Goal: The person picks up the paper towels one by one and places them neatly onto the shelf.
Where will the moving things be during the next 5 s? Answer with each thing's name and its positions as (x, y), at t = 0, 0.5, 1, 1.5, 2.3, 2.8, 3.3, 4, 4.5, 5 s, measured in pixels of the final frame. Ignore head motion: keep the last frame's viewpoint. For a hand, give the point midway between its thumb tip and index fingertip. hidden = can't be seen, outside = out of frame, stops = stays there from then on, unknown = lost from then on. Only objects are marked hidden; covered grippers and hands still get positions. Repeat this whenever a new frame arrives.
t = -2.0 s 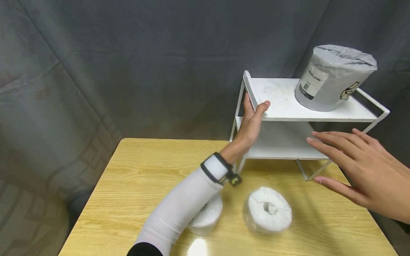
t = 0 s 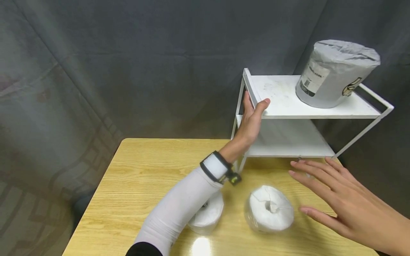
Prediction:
right hand: (299, 193) (292, 201) (288, 206) (284, 212) (280, 219) (277, 223) (276, 224) (272, 226) (269, 226) (267, 224)

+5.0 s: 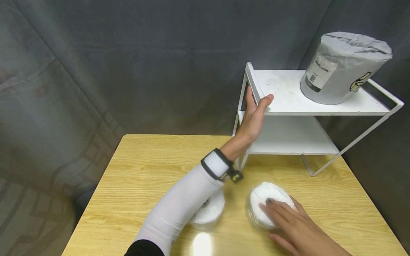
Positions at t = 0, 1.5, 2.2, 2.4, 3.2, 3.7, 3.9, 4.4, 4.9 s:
white wrapped paper roll: (270, 207) (270, 207) (270, 206) (270, 206) (272, 206) (275, 204) (277, 203) (285, 200) (292, 196)
right hand: (268, 223) (264, 216) (264, 217) (264, 217) (269, 216) (272, 214) (274, 214) (281, 211) (289, 207)

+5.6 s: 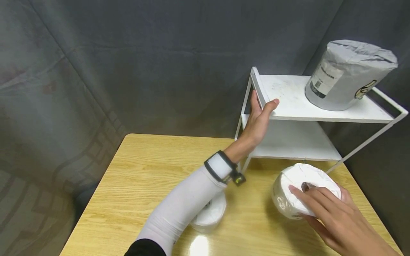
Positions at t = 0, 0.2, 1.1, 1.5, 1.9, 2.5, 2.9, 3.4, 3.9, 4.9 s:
white wrapped paper roll: (306, 192) (309, 190) (313, 176) (316, 169) (318, 165) (318, 158) (317, 154) (314, 150) (312, 147) (298, 141)
right hand: (301, 204) (304, 203) (310, 189) (313, 182) (314, 176) (314, 168) (313, 162) (310, 156) (307, 150) (293, 141)

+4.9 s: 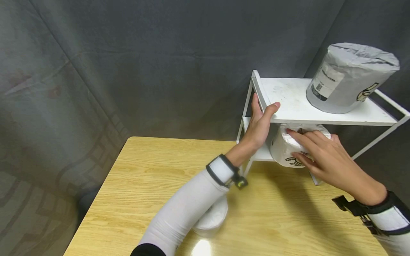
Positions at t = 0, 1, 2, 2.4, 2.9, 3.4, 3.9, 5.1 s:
white wrapped paper roll: (300, 144) (288, 138) (277, 132) stops
right hand: (295, 144) (286, 135) (276, 126) (273, 123) (271, 122) (272, 122) (279, 129) (282, 160)

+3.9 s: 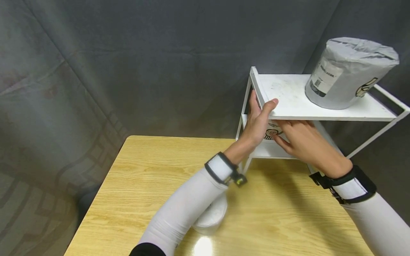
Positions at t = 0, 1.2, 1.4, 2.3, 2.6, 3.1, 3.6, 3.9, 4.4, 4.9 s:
right hand: (278, 126) (280, 158) (281, 161) (275, 186) (272, 199) (265, 213) (252, 222) (246, 225) (234, 232) (227, 232)

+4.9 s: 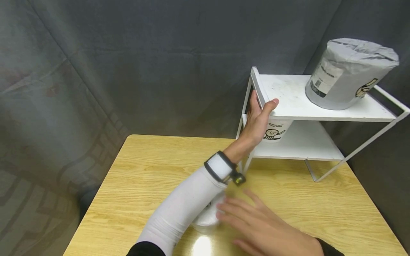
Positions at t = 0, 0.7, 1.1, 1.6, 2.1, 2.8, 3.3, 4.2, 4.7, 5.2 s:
white wrapped paper roll: (208, 210) (208, 210) (208, 210) (208, 210) (208, 210) (208, 210) (209, 210) (211, 210) (216, 212) (224, 214)
right hand: (227, 231) (219, 229) (216, 226) (213, 225) (208, 224) (205, 223) (205, 223) (209, 218) (213, 222) (220, 232)

